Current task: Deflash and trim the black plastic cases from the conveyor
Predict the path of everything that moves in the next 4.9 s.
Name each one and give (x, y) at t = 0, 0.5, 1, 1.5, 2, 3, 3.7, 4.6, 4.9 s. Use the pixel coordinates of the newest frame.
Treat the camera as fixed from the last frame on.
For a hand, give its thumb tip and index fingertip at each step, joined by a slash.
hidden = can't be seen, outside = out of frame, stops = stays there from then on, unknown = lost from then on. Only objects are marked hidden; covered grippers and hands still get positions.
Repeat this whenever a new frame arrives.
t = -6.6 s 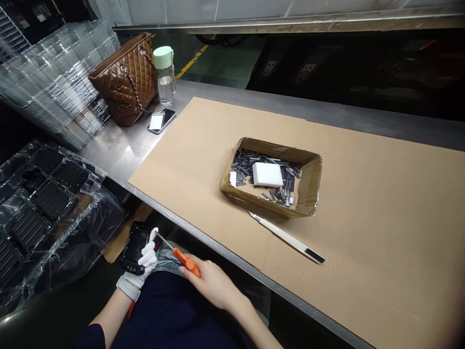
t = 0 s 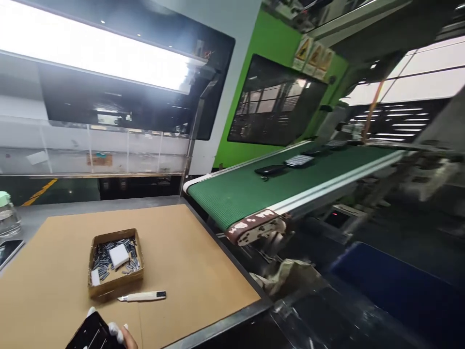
white trimming knife: (143, 296) (143, 296) (143, 296) (128, 304) (143, 328) (111, 328) (111, 332) (107, 336) (106, 335)

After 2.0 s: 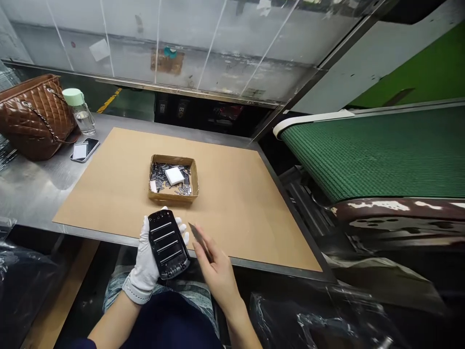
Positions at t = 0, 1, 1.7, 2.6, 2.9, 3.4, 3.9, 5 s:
white trimming knife: (201, 242) (174, 230) (173, 232) (171, 235) (171, 234) (207, 230) (207, 223) (207, 223)
left hand: (150, 218)/(170, 214) (157, 227)/(170, 220) (159, 228)/(172, 223) (152, 232)/(167, 223) (154, 234)/(166, 225) (141, 215)/(163, 214) (172, 235)/(171, 228) (148, 211)/(149, 204)
right hand: (194, 243)/(190, 225) (178, 241)/(171, 222) (178, 242)/(170, 225) (174, 237)/(168, 220) (174, 236)/(167, 220) (187, 216)/(185, 206) (196, 208)/(194, 196) unknown

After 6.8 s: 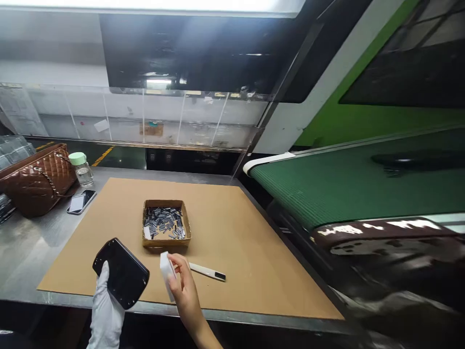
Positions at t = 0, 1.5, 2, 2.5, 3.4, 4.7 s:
black plastic case: (122, 273) (151, 272) outside hidden hidden outside
orange air blow gun: hidden hidden hidden outside (120, 346) outside
white sponge block: (168, 274) (165, 227) stops
left hand: (113, 266)/(122, 254) (136, 261)/(145, 255) (66, 342)/(69, 335) unknown

